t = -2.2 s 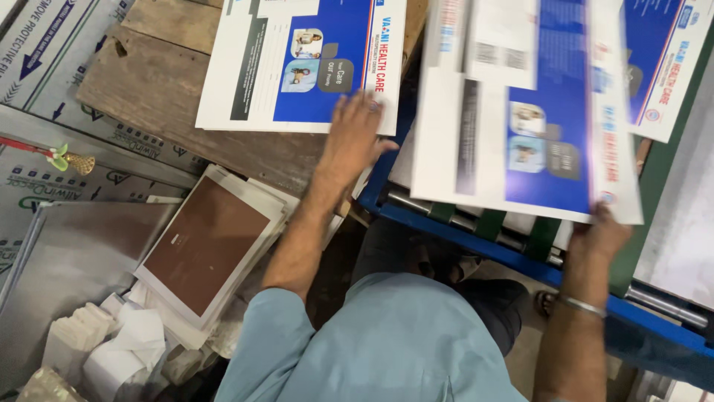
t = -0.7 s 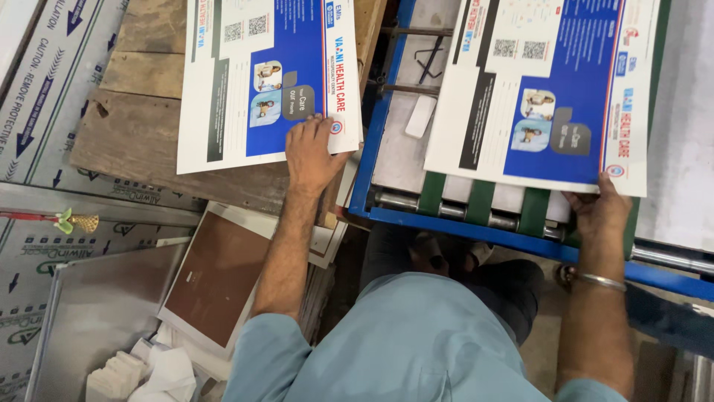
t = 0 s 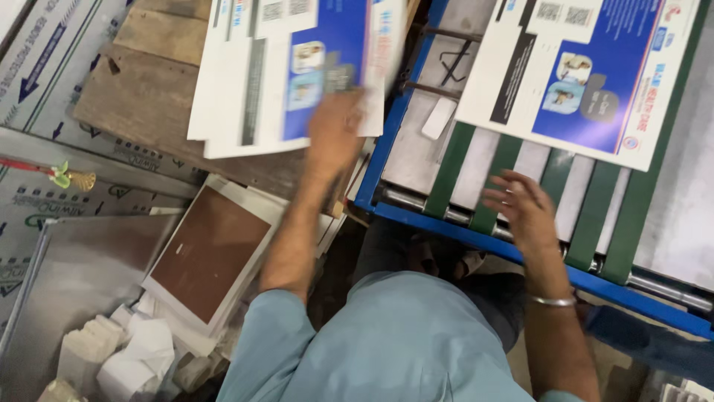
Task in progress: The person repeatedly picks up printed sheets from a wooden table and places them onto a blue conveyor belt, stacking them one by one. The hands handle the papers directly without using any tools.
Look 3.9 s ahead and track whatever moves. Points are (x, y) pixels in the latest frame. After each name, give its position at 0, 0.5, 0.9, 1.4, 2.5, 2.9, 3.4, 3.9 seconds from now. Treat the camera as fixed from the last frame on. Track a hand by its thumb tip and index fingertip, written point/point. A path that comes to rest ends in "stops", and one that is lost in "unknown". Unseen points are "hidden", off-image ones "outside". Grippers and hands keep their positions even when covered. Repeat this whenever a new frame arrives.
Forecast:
printed health care sheet: (303, 61) (479, 92) (586, 123) (557, 146) (586, 66) stops
printed health care sheet: (203, 78) (203, 78) (203, 78) (203, 78) (284, 57) (392, 77) (568, 103) (556, 147)
left hand: (359, 118)/(363, 95) (393, 157)/(370, 116) (357, 126)/(357, 104) (354, 124)/(349, 99) (332, 101)/(333, 89) (463, 198)/(470, 164) (372, 126)/(360, 96) (364, 125)/(360, 100)
right hand: (516, 186)/(505, 177) (575, 186)/(583, 172) (646, 226)/(663, 212) (612, 258)/(625, 244) (571, 202)/(565, 196) (475, 164)/(468, 153) (633, 200)/(648, 187) (608, 256)/(623, 244)

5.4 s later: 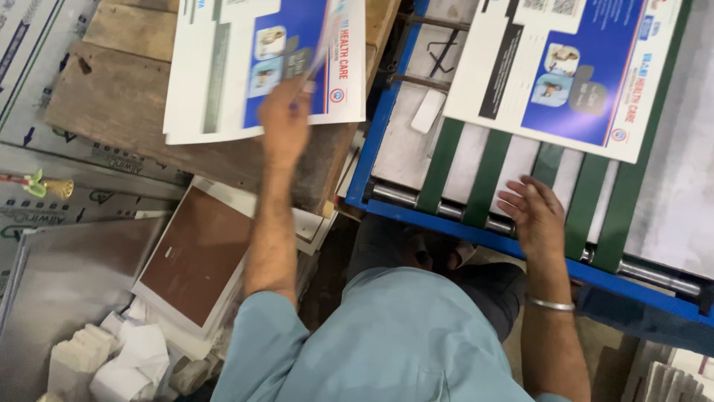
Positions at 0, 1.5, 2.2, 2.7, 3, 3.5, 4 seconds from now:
printed health care sheet: (254, 61) (547, 134) (556, 77) (571, 54) stops
printed health care sheet: (348, 84) (348, 84) (348, 84) (262, 60) (380, 76) (545, 89) (549, 129)
left hand: (307, 96)/(305, 76) (349, 123)/(344, 96) (349, 123)/(338, 98) (324, 96)/(322, 74) (450, 195)/(452, 151) (357, 121)/(347, 89) (363, 125)/(349, 95)
right hand: (530, 188)/(521, 178) (599, 241)/(610, 229) (603, 192)/(592, 188) (535, 184)/(526, 175) (470, 164)/(463, 146) (620, 187)/(638, 176) (601, 238)/(616, 225)

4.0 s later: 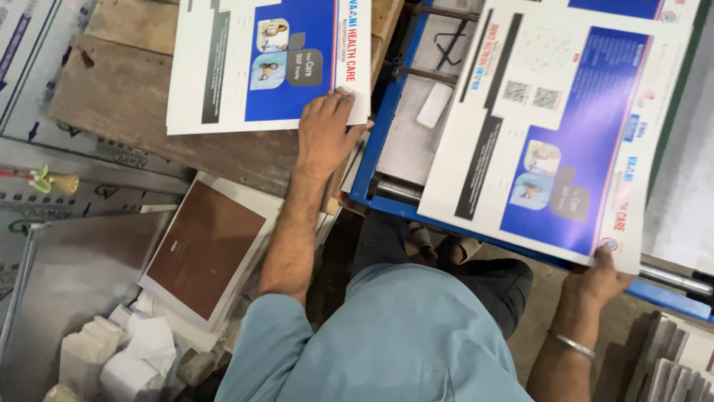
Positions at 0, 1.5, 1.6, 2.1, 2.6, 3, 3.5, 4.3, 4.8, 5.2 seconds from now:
printed health care sheet: (554, 134) (580, 60) (580, 60) (580, 60) (580, 60) (580, 60) hidden hidden hidden hidden
printed health care sheet: (270, 54) (281, 65) (330, 73) (489, 93) (568, 114) (560, 129) (577, 81) (627, 51) stops
printed health care sheet: hidden (270, 53) (270, 53) (270, 53) (270, 53) (270, 53) (277, 41) (287, 44) (484, 84) (586, 115)
left hand: (364, 127)/(351, 96) (342, 110)/(346, 81) (399, 148)/(399, 129) (374, 143)/(360, 101) (354, 122)/(347, 98) (354, 120)/(346, 91) (353, 120)/(345, 95) (347, 107)/(351, 78) (406, 145)/(396, 99) (368, 114)/(360, 91)
right hand: (605, 244)/(620, 231) (526, 182)/(516, 171) (484, 179)/(472, 164) (588, 179)/(602, 161) (639, 216)/(645, 208) (610, 238)/(624, 227) (625, 186)/(631, 174) (529, 184)/(519, 174) (566, 174)/(574, 159) (638, 227)/(651, 223)

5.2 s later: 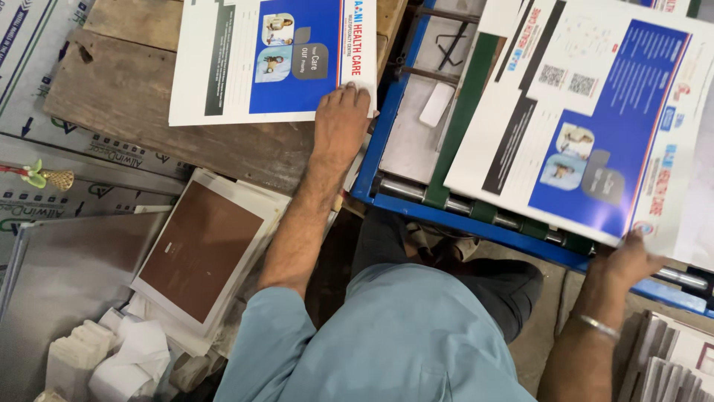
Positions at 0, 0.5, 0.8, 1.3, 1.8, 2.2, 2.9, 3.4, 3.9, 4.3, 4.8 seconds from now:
printed health care sheet: (586, 117) (560, 126) (558, 96) (593, 57) (593, 57) (593, 57) (593, 57) hidden hidden hidden hidden
printed health care sheet: (274, 50) (274, 50) (274, 50) (290, 31) (294, 24) (418, 74) (598, 104) (548, 119) (536, 79) (518, 64) (518, 64)
printed health care sheet: hidden hidden hidden hidden hidden (328, 9) (328, 9) (328, 9) (328, 9) (209, 77) (365, 98)
left hand: (370, 116)/(363, 93) (369, 112)/(367, 92) (370, 108)/(365, 94) (372, 108)/(356, 85) (324, 90)/(317, 77) (443, 184)/(447, 145) (347, 117)/(349, 93) (348, 114)/(344, 87) (344, 122)/(342, 95) (312, 88)/(307, 65) (427, 181)/(422, 134)
right hand: (637, 228)/(649, 224) (610, 234)/(627, 227) (611, 193)/(625, 182) (582, 234)/(579, 228) (549, 219)/(541, 210) (447, 158)/(440, 142) (626, 215)/(640, 212) (601, 230)/(615, 221) (587, 187)/(580, 176) (545, 199)/(535, 191) (493, 155)/(497, 134)

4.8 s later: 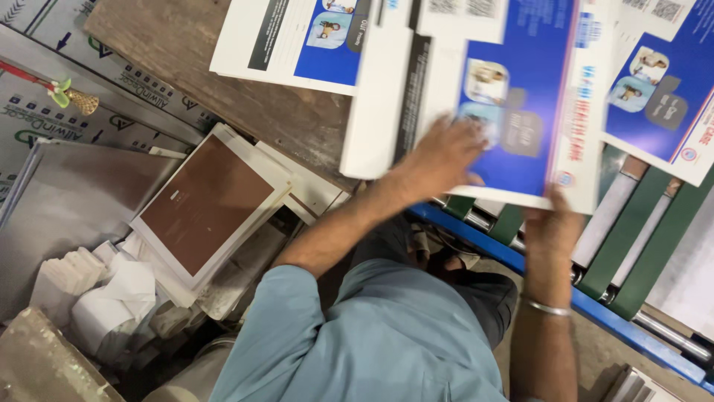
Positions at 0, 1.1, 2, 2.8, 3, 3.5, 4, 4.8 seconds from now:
printed health care sheet: (480, 89) (638, 156) outside outside outside outside hidden hidden
printed health care sheet: (290, 39) (290, 39) (346, 28) (506, 96) (574, 119) (623, 163) (622, 148) (674, 102)
printed health care sheet: hidden hidden hidden (382, 21) (382, 21) (382, 21) (382, 21) (403, 23)
left hand: (479, 190)/(484, 141) (428, 108)/(417, 81) (408, 116)/(401, 74) (462, 172)/(464, 125) (421, 122)/(410, 75) (408, 110)/(411, 83) (407, 108)/(408, 82) (389, 104)/(394, 75)
right hand: (554, 177)/(561, 157) (618, 287)/(635, 277) (613, 252)/(604, 244) (575, 197)/(585, 180) (643, 233)/(661, 221) (656, 286)/(672, 277) (637, 268)/(651, 267) (595, 239)/(588, 232)

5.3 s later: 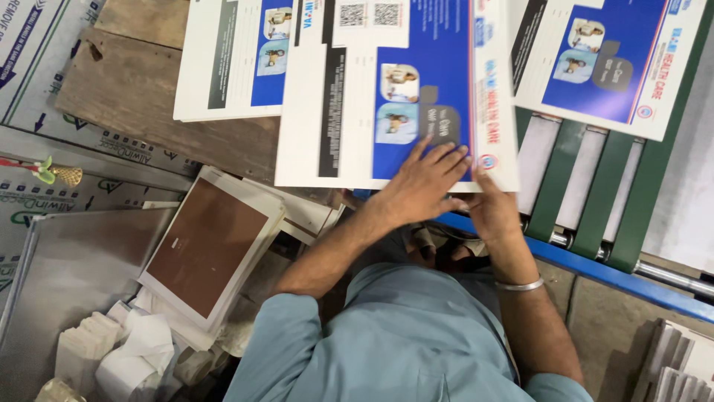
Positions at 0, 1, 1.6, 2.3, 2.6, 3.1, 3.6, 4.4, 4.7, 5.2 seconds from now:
printed health care sheet: (396, 78) (558, 139) (563, 99) (574, 69) (574, 69) (574, 69) hidden hidden hidden hidden
printed health care sheet: (232, 54) (232, 54) (232, 54) (276, 62) (355, 79) (513, 95) (552, 121) (565, 98) (570, 71) (570, 71)
printed health care sheet: hidden hidden hidden hidden (280, 58) (280, 58) (280, 58) (280, 58) (280, 58) (320, 69)
left hand: (459, 206)/(465, 154) (363, 114)/(360, 88) (365, 115)/(361, 90) (344, 104)/(345, 78) (440, 170)/(444, 126) (376, 116)/(357, 76) (363, 110)/(356, 83) (362, 109)/(350, 83) (358, 112)/(347, 83) (383, 111)/(391, 79)
right hand: (480, 171)/(480, 150) (610, 255)/(628, 240) (619, 203)/(633, 195) (576, 196)/(566, 187) (478, 179)/(464, 165) (615, 187)/(628, 170) (629, 239)/(642, 225) (629, 198)/(638, 187) (599, 199)/(589, 189) (509, 179)/(497, 165)

